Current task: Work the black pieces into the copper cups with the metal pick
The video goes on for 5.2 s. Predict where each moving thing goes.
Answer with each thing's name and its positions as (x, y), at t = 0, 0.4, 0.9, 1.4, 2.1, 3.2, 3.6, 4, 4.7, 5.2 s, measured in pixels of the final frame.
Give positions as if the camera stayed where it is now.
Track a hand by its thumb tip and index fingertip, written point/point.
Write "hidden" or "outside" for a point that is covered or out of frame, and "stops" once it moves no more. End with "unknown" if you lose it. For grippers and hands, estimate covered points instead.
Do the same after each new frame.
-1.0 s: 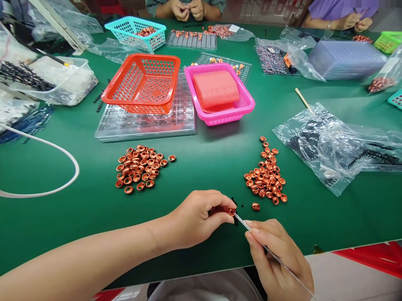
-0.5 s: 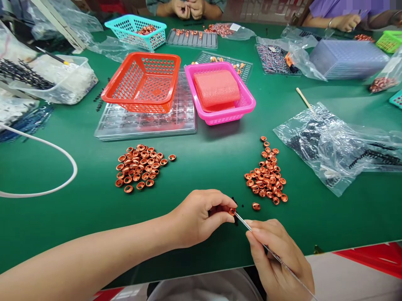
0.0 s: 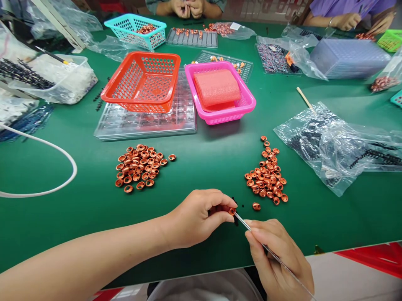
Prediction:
metal tweezers pick: (275, 257) (272, 259) (276, 259) (276, 258) (275, 257) (283, 261) (282, 261) (280, 262) stops
right hand: (207, 237)/(206, 234) (207, 239)/(205, 237) (210, 238)/(209, 236) (211, 238)/(209, 237) (211, 238)/(207, 236) (215, 240)/(217, 241) (213, 240)/(214, 240) (212, 240)/(211, 239) stops

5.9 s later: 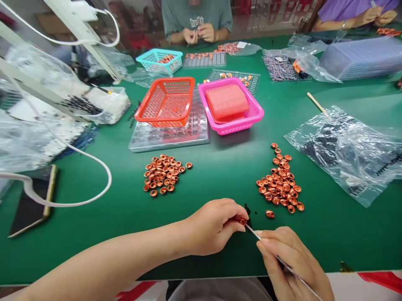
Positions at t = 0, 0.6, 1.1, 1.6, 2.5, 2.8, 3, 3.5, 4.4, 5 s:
metal tweezers pick: (283, 263) (381, 289) outside (384, 291) (309, 247) (309, 248) (309, 248) (308, 251) (304, 252) (282, 239)
small copper cup: (242, 221) (209, 202) (187, 190) stops
small copper cup: (270, 214) (270, 214) hidden hidden (232, 207) (233, 206) (233, 206) (231, 208) (234, 203) (234, 200)
left hand: (197, 223)/(202, 224) (176, 191)/(180, 185) (223, 215)/(225, 217) (211, 202)/(214, 204) (181, 211)/(189, 207) (184, 218)/(186, 207) (185, 217)/(186, 207) (177, 208)/(193, 210) (185, 209)/(190, 207) (185, 206)/(189, 204)
right hand: (223, 249)/(218, 248) (266, 243)/(275, 243) (274, 251)/(282, 253) (273, 248)/(286, 251) (229, 233)/(236, 229) (230, 234)/(235, 231) (229, 236)/(234, 232) (228, 237)/(233, 231) (220, 235)/(221, 230) (212, 229)/(209, 226)

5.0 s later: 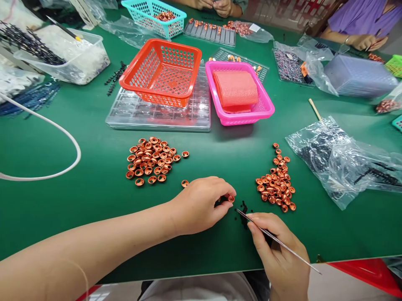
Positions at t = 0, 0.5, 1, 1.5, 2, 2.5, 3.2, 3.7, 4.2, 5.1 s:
metal tweezers pick: (278, 241) (299, 262) (286, 260) (283, 260) (283, 261) (281, 260) (280, 260) (276, 264) (290, 263) (284, 262)
small copper cup: (231, 199) (235, 209) (238, 214) (237, 215) (238, 215) (237, 215) (235, 216) (235, 216) stops
left hand: (183, 202)/(188, 201) (188, 210)/(194, 209) (195, 216)/(199, 216) (193, 215)/(199, 215) (194, 218)/(202, 215) (194, 214)/(199, 216) (193, 215)/(197, 219) (193, 215)/(197, 218) (194, 216)/(199, 216) (194, 219)/(200, 217)
right hand: (208, 226)/(207, 224) (223, 237)/(228, 237) (213, 237)/(215, 235) (212, 238)/(213, 235) (213, 237)/(214, 236) (211, 236)/(210, 234) (211, 238)/(210, 236) (210, 239)/(208, 236) (218, 238)/(220, 238) (213, 239)/(215, 236)

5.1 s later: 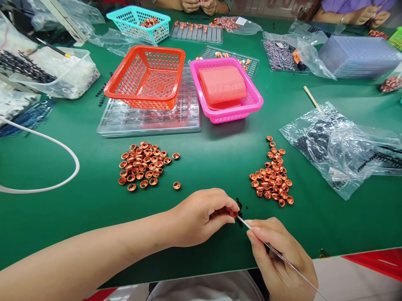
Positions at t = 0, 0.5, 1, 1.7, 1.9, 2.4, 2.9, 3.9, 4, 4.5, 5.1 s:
metal tweezers pick: (281, 258) (280, 257) (267, 256) (322, 264) (337, 264) (331, 266) (329, 263) (283, 242) (282, 241) (279, 244) (277, 245)
small copper cup: (234, 213) (233, 213) (230, 212) (210, 197) (201, 190) (182, 175) stops
small copper cup: (254, 184) (254, 184) (254, 184) (254, 184) (254, 184) hidden hidden (226, 202) (227, 201) stops
left hand: (187, 217)/(194, 214) (188, 218)/(194, 215) (186, 215)/(192, 220) (158, 197)/(165, 199) (141, 182)/(142, 188) (204, 190)/(206, 187) (203, 189)/(203, 191) (176, 205)/(181, 211) (176, 204)/(182, 208) (176, 204)/(183, 209) (176, 205)/(183, 206)
right hand: (209, 236)/(208, 234) (209, 236)/(207, 233) (205, 240)/(202, 237) (232, 237)/(240, 235) (241, 236)/(250, 234) (235, 236)/(244, 233) (236, 237)/(244, 233) (207, 229)/(205, 226) (206, 229)/(204, 227) (204, 232)/(202, 230) (203, 233)/(200, 232)

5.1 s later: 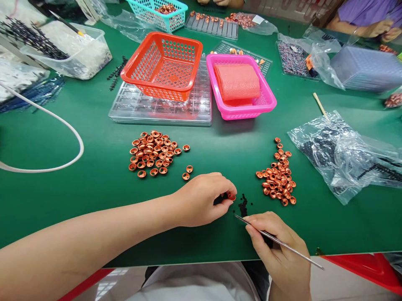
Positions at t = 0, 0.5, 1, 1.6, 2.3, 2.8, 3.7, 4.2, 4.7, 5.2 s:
metal tweezers pick: (278, 242) (279, 239) (279, 241) (291, 254) (287, 255) (286, 256) (270, 254) (278, 258) (291, 255) (288, 255)
small copper cup: (232, 196) (232, 197) (232, 197) (239, 210) (238, 211) (239, 211) (235, 212) (239, 212) stops
left hand: (183, 198)/(189, 200) (183, 198)/(189, 201) (183, 198)/(189, 201) (191, 212)/(199, 212) (191, 212)/(198, 211) (194, 210)/(199, 210) (190, 211)/(195, 217) (192, 209)/(196, 212) (193, 211)/(199, 213) (194, 212)/(201, 212)
right hand: (206, 227)/(205, 226) (207, 226)/(206, 223) (207, 226)/(205, 224) (214, 233)/(216, 230) (209, 230)/(211, 226) (209, 230)/(211, 227) (210, 236)/(208, 233) (210, 232)/(209, 230) (218, 232)/(220, 230) (219, 232)/(219, 231)

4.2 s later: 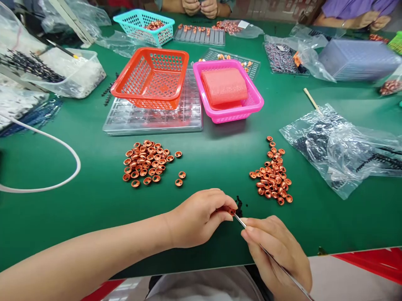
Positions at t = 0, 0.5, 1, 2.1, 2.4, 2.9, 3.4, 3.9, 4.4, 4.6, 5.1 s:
metal tweezers pick: (274, 258) (287, 254) (284, 254) (283, 253) (280, 253) (278, 253) (273, 257) (316, 256) (320, 257) (317, 257) (310, 244)
small copper cup: (252, 175) (252, 175) (252, 175) (252, 175) (252, 175) (252, 175) (252, 175) (252, 175) (261, 179) (260, 180) (235, 203)
left hand: (185, 212)/(190, 215) (187, 214)/(193, 215) (188, 215)/(195, 215) (187, 219)/(193, 217) (187, 218)/(194, 217) (185, 215)/(192, 219) (186, 214)/(192, 219) (145, 188)/(146, 195) (207, 178)/(209, 171) (205, 177)/(208, 174) (179, 206)/(186, 207)
right hand: (206, 235)/(202, 233) (214, 234)/(213, 232) (214, 234)/(212, 233) (211, 236)/(210, 233) (209, 235)/(208, 232) (207, 234)/(204, 232) (206, 241)/(201, 237) (227, 232)/(230, 227) (229, 233)/(234, 229) (228, 232)/(232, 227) (224, 225)/(226, 218)

